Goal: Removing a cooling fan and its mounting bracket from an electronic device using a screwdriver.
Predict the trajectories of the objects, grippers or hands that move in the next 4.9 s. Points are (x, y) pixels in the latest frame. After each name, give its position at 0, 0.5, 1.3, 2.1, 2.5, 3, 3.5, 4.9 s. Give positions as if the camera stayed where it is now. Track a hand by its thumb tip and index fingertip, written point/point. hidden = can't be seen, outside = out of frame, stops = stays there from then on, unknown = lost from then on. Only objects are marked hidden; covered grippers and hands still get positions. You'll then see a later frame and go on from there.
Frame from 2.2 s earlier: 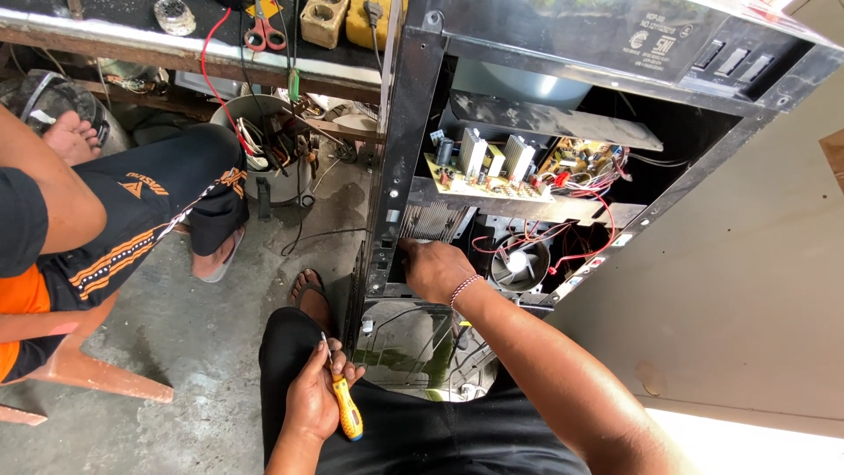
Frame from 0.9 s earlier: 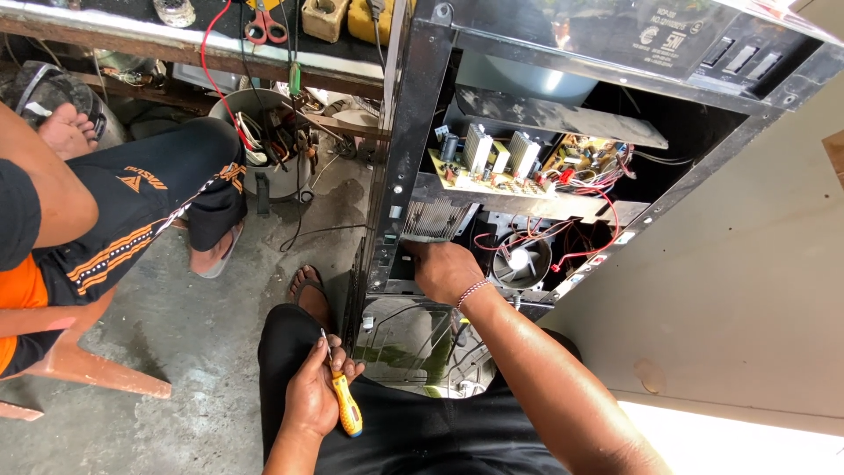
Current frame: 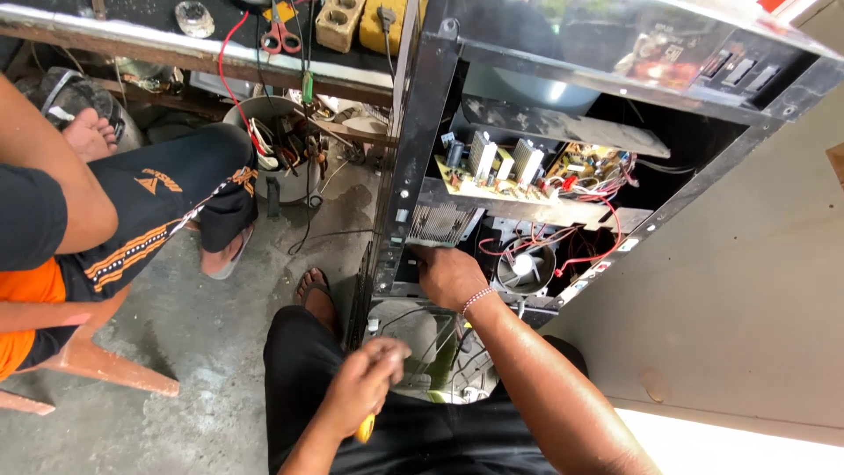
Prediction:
yellow-handled screwdriver: (367, 420) (427, 305) (430, 313) (375, 360) (371, 357) (480, 348) (546, 369) (571, 373)
black water dispenser with open back: (547, 175) (542, 178) (539, 178) (544, 176) (546, 176) (537, 178) (501, 179) (466, 183)
left hand: (396, 354)/(410, 358) (429, 309)/(417, 263) (421, 322)/(414, 279) (383, 357)/(392, 318) (376, 356)/(392, 330) (478, 297)/(488, 283) (432, 268)/(421, 256) (419, 271)/(394, 260)
right hand: (423, 264)/(408, 249) (420, 265)/(410, 256) (426, 270)/(413, 254) (418, 266)/(416, 249) (430, 269)/(422, 254) (467, 380)/(472, 374) (531, 387)/(535, 390) (559, 387)/(562, 389)

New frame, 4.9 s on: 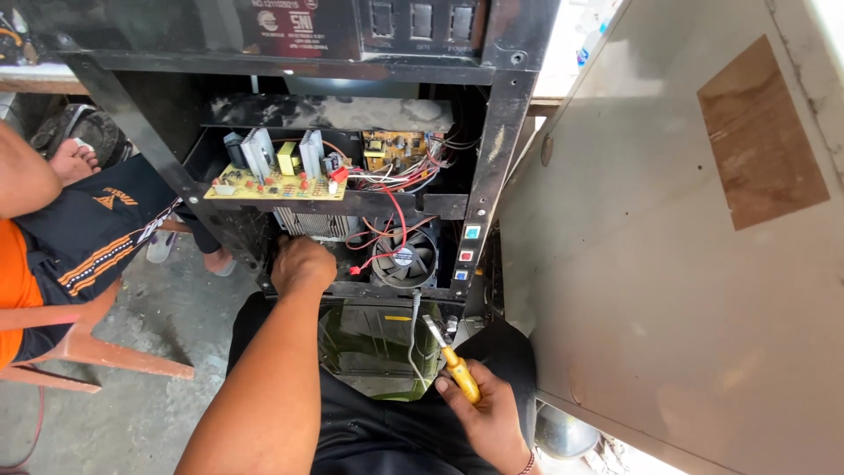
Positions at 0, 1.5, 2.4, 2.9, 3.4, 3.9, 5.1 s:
yellow-handled screwdriver: (456, 368) (334, 265) (339, 271) (338, 273) (340, 275) (339, 276) (345, 291)
left hand: (323, 264)/(304, 254) (321, 262)/(324, 242) (324, 250)/(321, 244) (320, 252)/(323, 244) (323, 249)/(326, 243) (327, 252)/(329, 243) (330, 251)/(313, 258)
right hand: (439, 383)/(445, 386) (333, 280)/(345, 263) (333, 290)/(348, 271) (329, 291)/(344, 272) (330, 292)/(348, 278) (328, 291)/(348, 282) (338, 302)/(352, 274)

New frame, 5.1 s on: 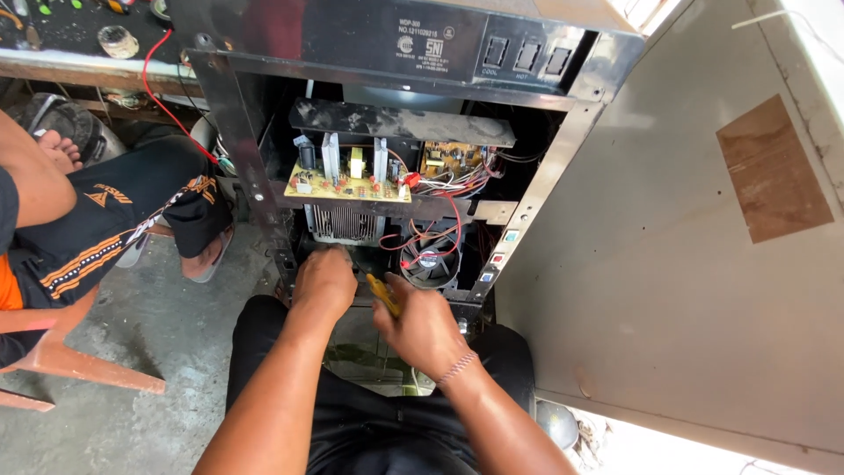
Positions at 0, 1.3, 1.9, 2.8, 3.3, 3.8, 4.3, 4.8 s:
yellow-handled screwdriver: (381, 293) (539, 425) (482, 376) (437, 360) (433, 398) (439, 441) (430, 445) (459, 437)
black water dispenser with open back: (402, 175) (402, 175) (402, 175) (414, 189) (408, 180) (402, 174) stops
left hand: (357, 256)/(336, 263) outside (366, 337)/(377, 329) (364, 308)/(369, 274) (375, 322)/(366, 267) (374, 329)/(367, 268) (373, 333)/(368, 269) (383, 341)/(371, 266)
right hand: (377, 303)/(385, 277) (546, 450)/(533, 403) (497, 397)/(486, 370) (436, 376)/(429, 375) (440, 403)/(424, 403) (439, 463)/(429, 445) (417, 449)/(412, 453) (452, 440)/(444, 448)

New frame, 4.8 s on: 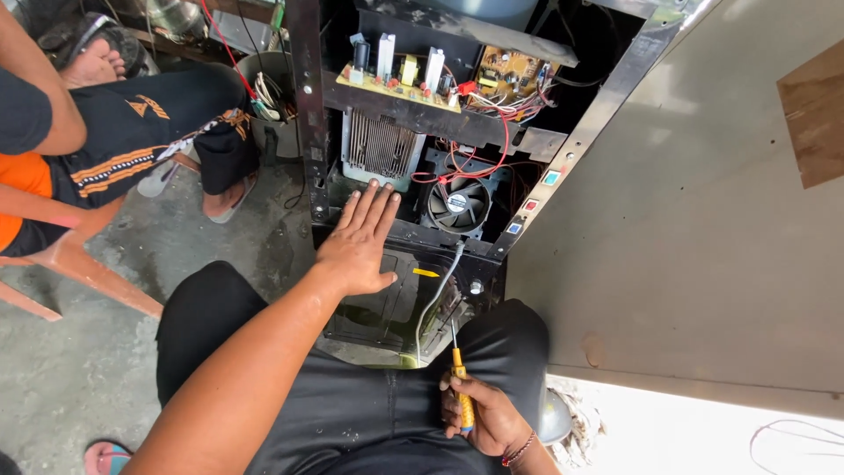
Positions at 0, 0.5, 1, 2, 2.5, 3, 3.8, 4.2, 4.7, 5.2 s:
yellow-handled screwdriver: (460, 380) (459, 375) (445, 378) (436, 371) stops
black water dispenser with open back: (446, 100) (452, 101) (455, 101) (453, 103) (457, 109) (453, 112) (449, 123) (446, 135) (428, 143) (441, 135)
left hand: (397, 275)/(398, 196) (401, 271)/(397, 194) (403, 271)/(398, 192) (392, 261)/(399, 203) (393, 261)/(399, 206) (392, 261)/(398, 207) (392, 262)/(398, 208) (390, 265)/(399, 207) (381, 205)/(353, 168) (347, 169)/(363, 162)
right hand: (453, 382)/(443, 388) (450, 374)/(441, 380) (435, 378)/(428, 386) (423, 377)/(417, 374) (430, 372)/(422, 373) (429, 365)/(420, 367) stops

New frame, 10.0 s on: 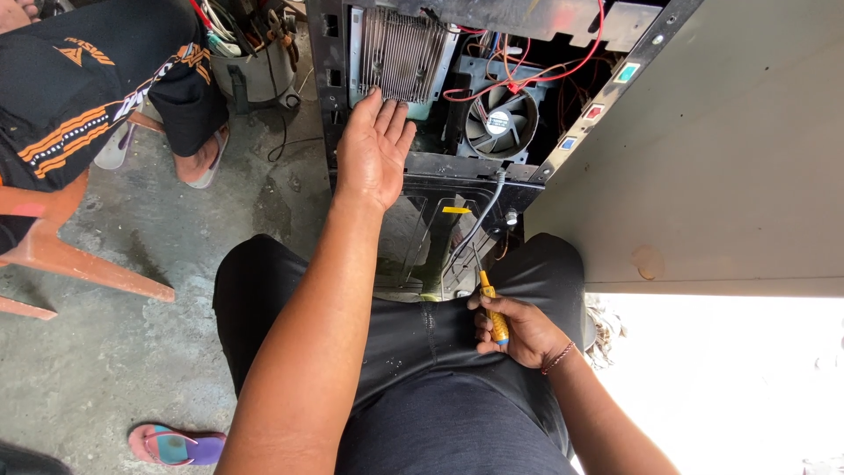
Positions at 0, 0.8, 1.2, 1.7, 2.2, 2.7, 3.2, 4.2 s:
left hand: (373, 91)/(376, 95) (372, 91)/(376, 94) (373, 91)/(376, 94) (375, 91)/(378, 96) (290, 189)/(304, 173) (163, 347)/(150, 351) (149, 315)/(151, 311) (481, 130)/(449, 118)

